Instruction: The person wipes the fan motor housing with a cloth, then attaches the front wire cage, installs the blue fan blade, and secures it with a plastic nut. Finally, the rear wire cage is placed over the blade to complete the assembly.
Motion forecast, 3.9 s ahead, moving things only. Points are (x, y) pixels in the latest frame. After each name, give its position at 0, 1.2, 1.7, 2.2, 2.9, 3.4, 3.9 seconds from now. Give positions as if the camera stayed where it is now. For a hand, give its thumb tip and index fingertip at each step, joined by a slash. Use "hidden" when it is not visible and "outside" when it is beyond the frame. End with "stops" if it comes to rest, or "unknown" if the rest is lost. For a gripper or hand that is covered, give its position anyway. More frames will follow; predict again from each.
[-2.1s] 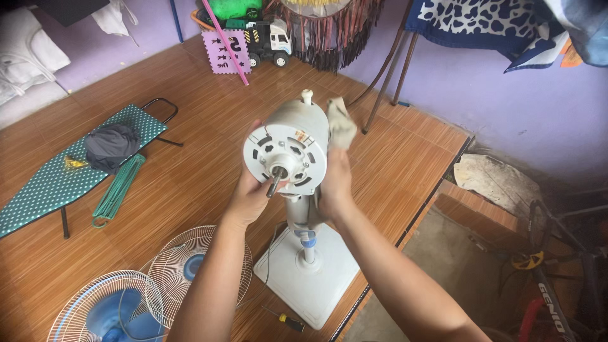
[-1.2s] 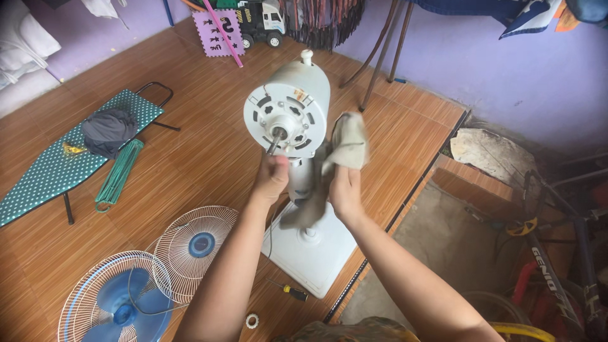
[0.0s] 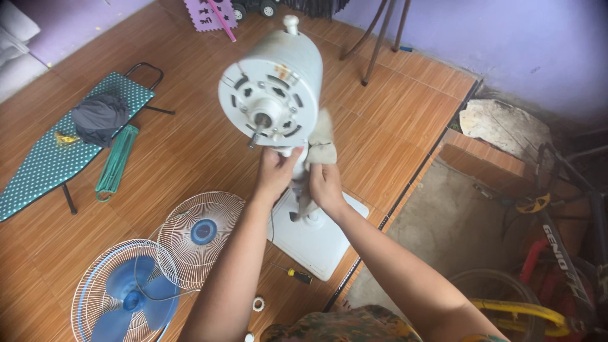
beige cleaning cloth: (321, 149) (333, 70) (291, 88) (340, 127) (336, 155) (250, 152) (298, 152)
left hand: (301, 147)/(299, 136) (316, 129)/(220, 90) (317, 123)/(225, 83) (313, 125)/(218, 85) (275, 168)/(237, 135) (257, 143)/(250, 116) (298, 148)/(275, 131)
right hand: (315, 157)/(307, 154) (327, 73)/(308, 73) (301, 102)/(282, 51) (336, 129)/(327, 84) (336, 149)/(338, 141) (325, 69)/(324, 14) (297, 54)/(283, 38)

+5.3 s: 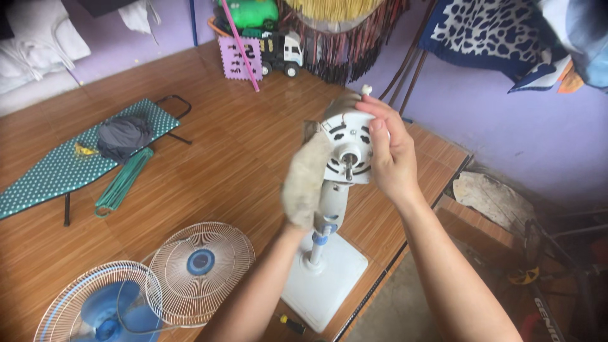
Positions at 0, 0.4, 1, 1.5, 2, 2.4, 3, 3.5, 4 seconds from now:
beige cleaning cloth: (306, 176) (311, 131) (299, 97) (284, 133) (345, 141) (351, 137) (349, 136) (343, 135) (290, 144)
left hand: (309, 168)/(312, 138) (355, 100)/(363, 95) (314, 102)/(302, 75) (281, 121)/(292, 113) (334, 163)/(349, 105) (350, 128)/(345, 114) (347, 121)/(345, 110) (347, 124)/(344, 109) (280, 140)/(281, 129)
right hand: (375, 119)/(359, 106) (373, 127)/(371, 112) (365, 131)/(363, 117) (367, 129)/(364, 117) (366, 134)/(367, 122) (364, 132)/(367, 119) (365, 127)/(368, 118) stops

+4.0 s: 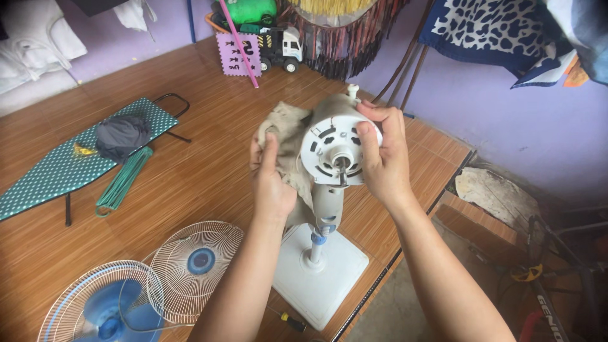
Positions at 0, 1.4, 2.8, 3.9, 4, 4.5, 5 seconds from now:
beige cleaning cloth: (285, 143) (263, 304) (234, 331) stops
white wire cage with perforated white hub: (105, 314) (105, 314) (105, 314) outside outside outside outside
blue three-wing fan blade: (109, 327) (109, 327) (109, 327) outside (118, 339) (133, 301) (137, 298)
left hand: (272, 140)/(274, 129) (217, 323)/(222, 315) outside outside outside outside outside
right hand: (363, 125)/(362, 114) (256, 335)/(241, 308) (172, 325)/(179, 321) (172, 330)/(177, 322) (169, 328)/(171, 323) (173, 307)/(177, 298) (173, 311)/(179, 302)

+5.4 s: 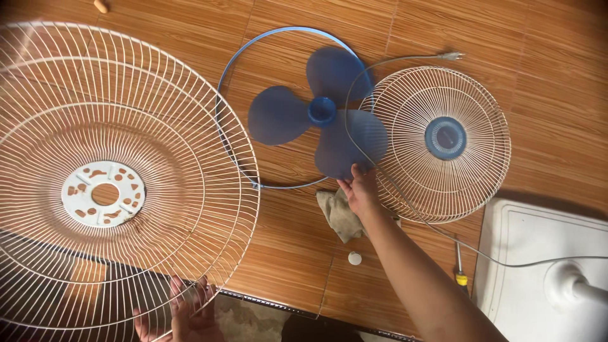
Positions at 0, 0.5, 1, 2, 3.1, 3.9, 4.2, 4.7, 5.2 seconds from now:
white wire cage with perforated white hub: (104, 194) (350, 170) hidden hidden hidden hidden hidden hidden hidden
blue three-wing fan blade: (322, 111) (339, 140) stops
left hand: (178, 302)/(171, 282) (272, 284)/(231, 252) outside/(413, 307) outside unknown
right hand: (354, 166)/(359, 161) (516, 218)/(468, 199) outside unknown

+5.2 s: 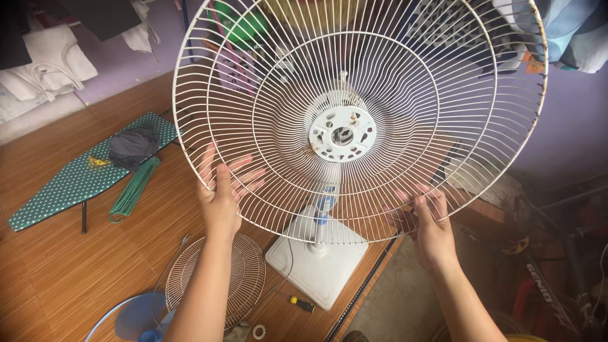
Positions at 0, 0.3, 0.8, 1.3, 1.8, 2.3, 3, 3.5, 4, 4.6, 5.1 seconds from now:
white wire cage with perforated white hub: (342, 135) (338, 129) (337, 125) (334, 127) (333, 125) (333, 128) (335, 118) (333, 118) (332, 123) (337, 111) (337, 111)
left hand: (222, 164)/(215, 143) (227, 159)/(220, 139) (227, 152)/(222, 132) (226, 150)/(218, 131) (227, 148)/(218, 130) (231, 147)/(222, 128) (265, 131)/(297, 128) (275, 142)/(302, 135) (273, 151)/(295, 141) (234, 234)/(252, 215) (198, 324)/(212, 308)
right hand: (418, 198)/(416, 189) (411, 192)/(410, 183) (407, 191)/(405, 180) (402, 190)/(401, 182) (401, 188)/(400, 183) (329, 150)/(335, 118) (332, 143)/(331, 102) (330, 141)/(329, 99) (328, 150)/(336, 106) (295, 224)/(300, 214) (246, 312)/(243, 306)

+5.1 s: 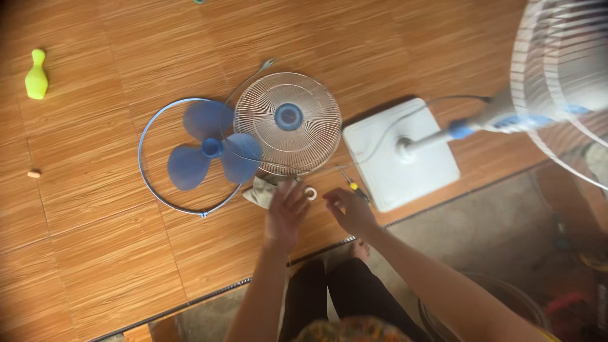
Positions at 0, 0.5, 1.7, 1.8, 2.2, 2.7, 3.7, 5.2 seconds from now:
white plastic ring nut: (311, 194) (312, 194) outside outside outside outside outside outside
left hand: (277, 190)/(292, 179) (302, 194)/(308, 193) outside outside outside outside outside outside
right hand: (329, 203)/(326, 196) (318, 203)/(311, 189) outside outside outside outside outside outside

